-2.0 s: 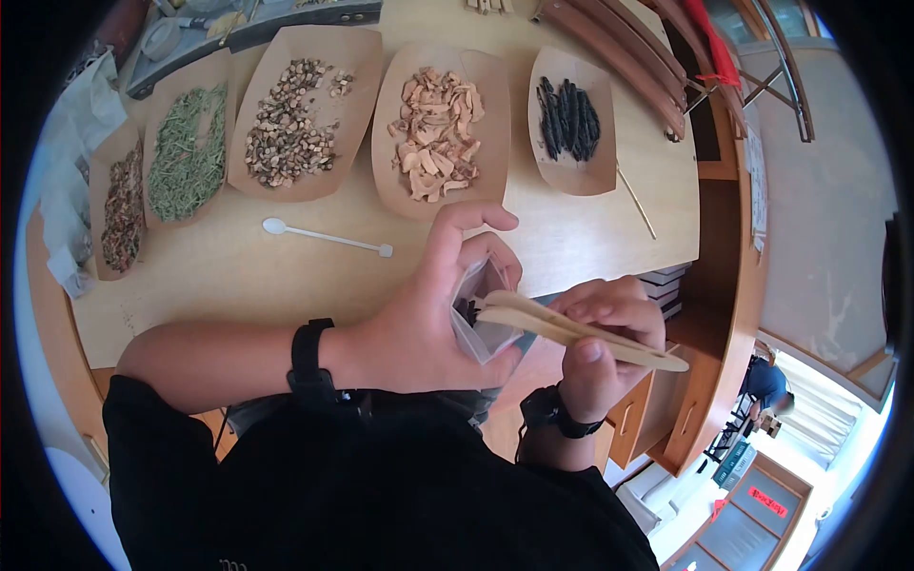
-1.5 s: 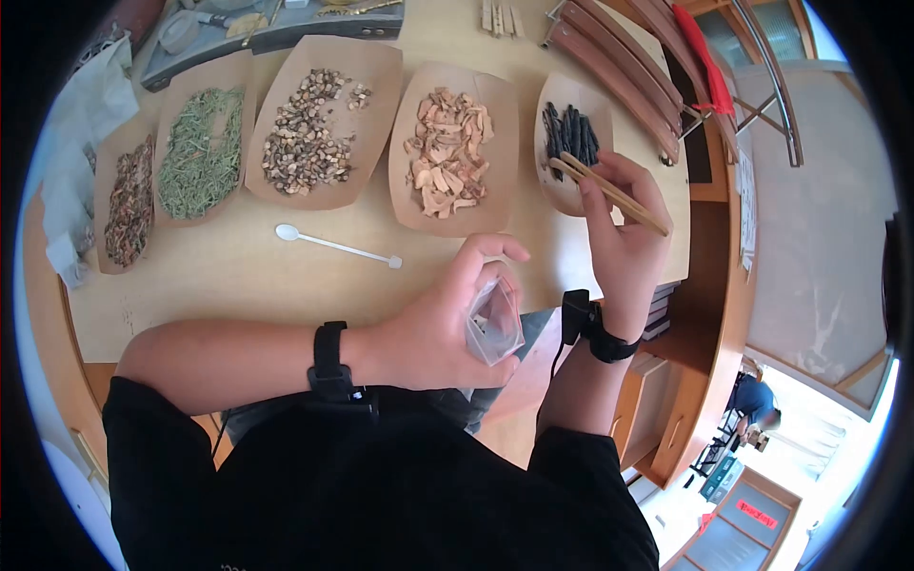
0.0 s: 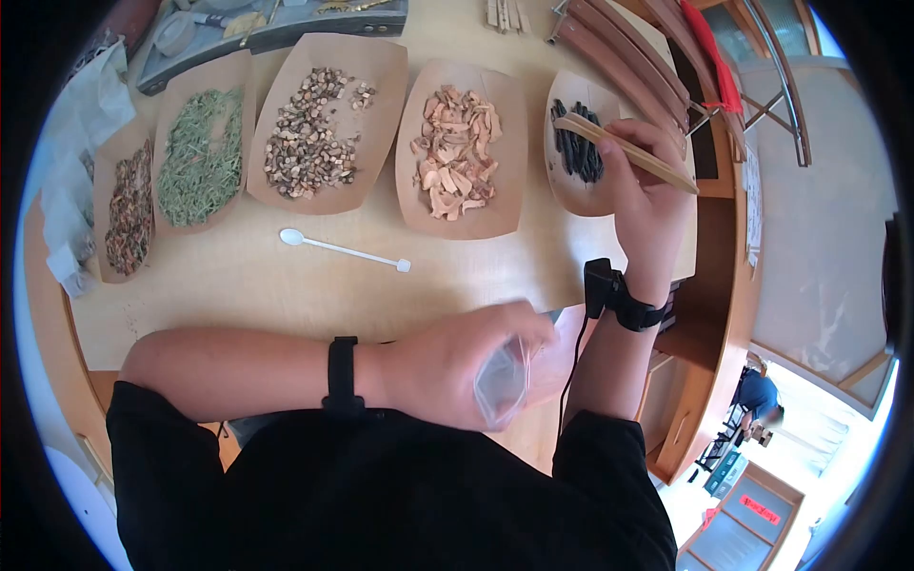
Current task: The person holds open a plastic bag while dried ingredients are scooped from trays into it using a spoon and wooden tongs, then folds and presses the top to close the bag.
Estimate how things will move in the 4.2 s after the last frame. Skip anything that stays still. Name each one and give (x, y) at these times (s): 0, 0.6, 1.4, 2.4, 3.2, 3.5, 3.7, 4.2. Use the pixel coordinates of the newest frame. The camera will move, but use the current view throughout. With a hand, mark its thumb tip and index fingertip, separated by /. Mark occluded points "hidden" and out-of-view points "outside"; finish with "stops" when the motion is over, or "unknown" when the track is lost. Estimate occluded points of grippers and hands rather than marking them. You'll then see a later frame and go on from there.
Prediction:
small clear zip bag: (501, 383) (502, 340) (503, 341) (504, 325) (504, 358) (501, 339) (506, 362) (505, 355)
wooden tongs: (626, 150) (656, 161) (669, 274) (664, 170) (630, 356) (682, 281) (691, 229) (645, 135)
black dried stick: hidden hidden hidden (600, 112) (493, 349) hidden hidden hidden
left hand: (518, 402)/(552, 332) (523, 381)/(539, 278) (520, 382)/(539, 275) (520, 363)/(534, 260) (516, 391)/(550, 299) (518, 388)/(546, 285) (515, 405)/(555, 308) (513, 400)/(556, 307)
right hand: (606, 142)/(615, 127) (652, 152)/(658, 144) (660, 268)/(667, 255) (666, 158)/(667, 150) (618, 360)/(623, 339) (674, 268)/(681, 259) (671, 207)/(680, 195) (626, 123)/(632, 114)

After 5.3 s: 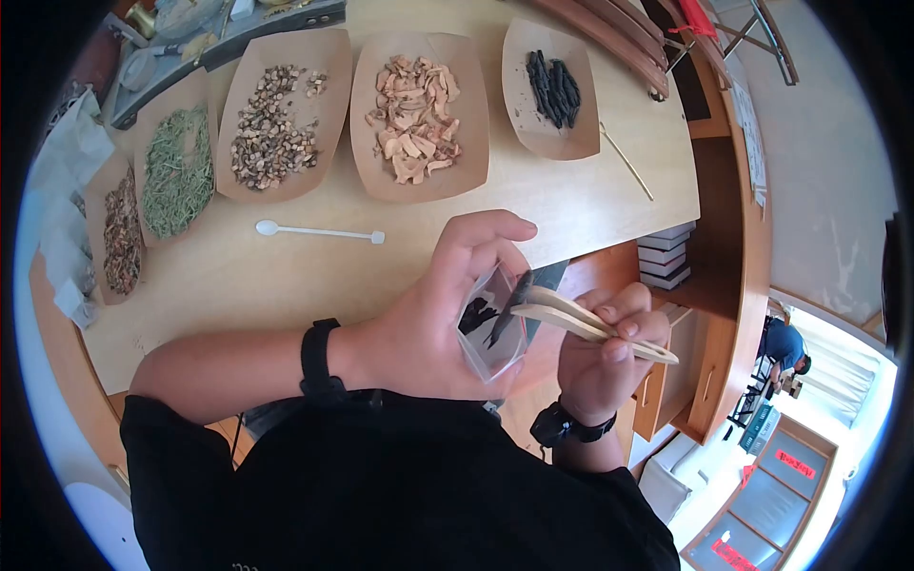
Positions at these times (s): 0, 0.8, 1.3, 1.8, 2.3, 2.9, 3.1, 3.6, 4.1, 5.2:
small clear zip bag: (493, 327) (494, 323) (499, 381) (499, 348) (315, 343) (291, 326) (310, 304) (301, 344) (305, 320) (251, 360)
wooden tongs: (593, 325) (724, 209) (628, 106) stops
long black dried stick: (510, 308) (486, 300) (483, 336) (451, 311) hidden hidden hidden hidden hidden hidden
left hand: (516, 364)/(531, 229) (514, 357)/(534, 241) (538, 406)/(563, 301) (483, 516)/(333, 245) (255, 354)/(250, 330) (232, 336)/(218, 322) (287, 340)/(264, 270) (348, 417)/(346, 291) (361, 419)/(369, 295) (188, 362)/(242, 340)
right hand: (614, 349)/(620, 325) (701, 189)/(697, 189) (629, 223)/(633, 190) (467, 358)/(473, 321) (359, 360)/(325, 326) (365, 311)/(364, 294) (359, 317)/(364, 293) (291, 321)/(299, 308) (295, 314)/(317, 303) (278, 348)/(322, 344)

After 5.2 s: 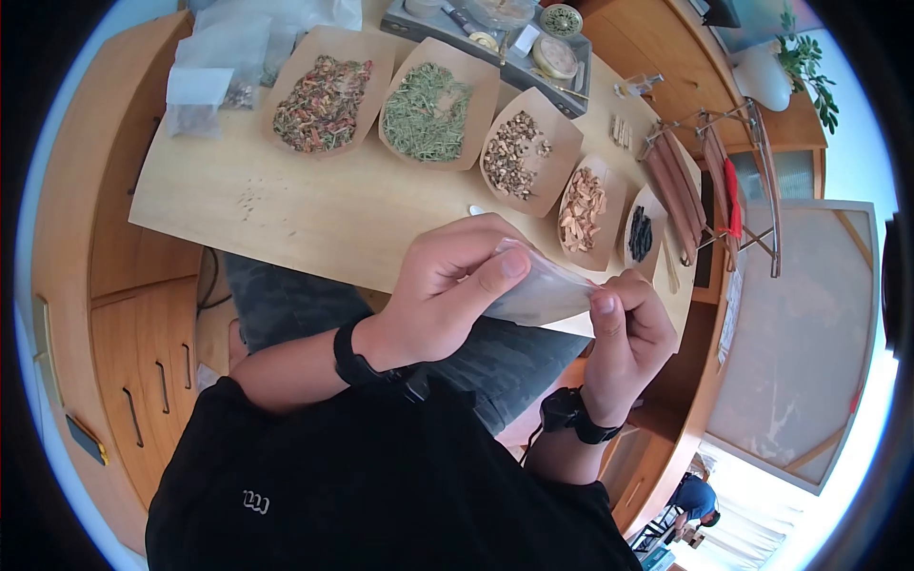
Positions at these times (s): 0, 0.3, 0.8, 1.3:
small clear zip bag: (543, 288) (529, 289) (517, 287) (518, 283)
left hand: (519, 260)/(536, 273) (521, 261)/(531, 272) (519, 282)/(520, 272) (490, 255)/(489, 257)
right hand: (590, 289)/(591, 301) (577, 283)/(576, 296) (558, 297)/(564, 297) (541, 290)/(550, 290)

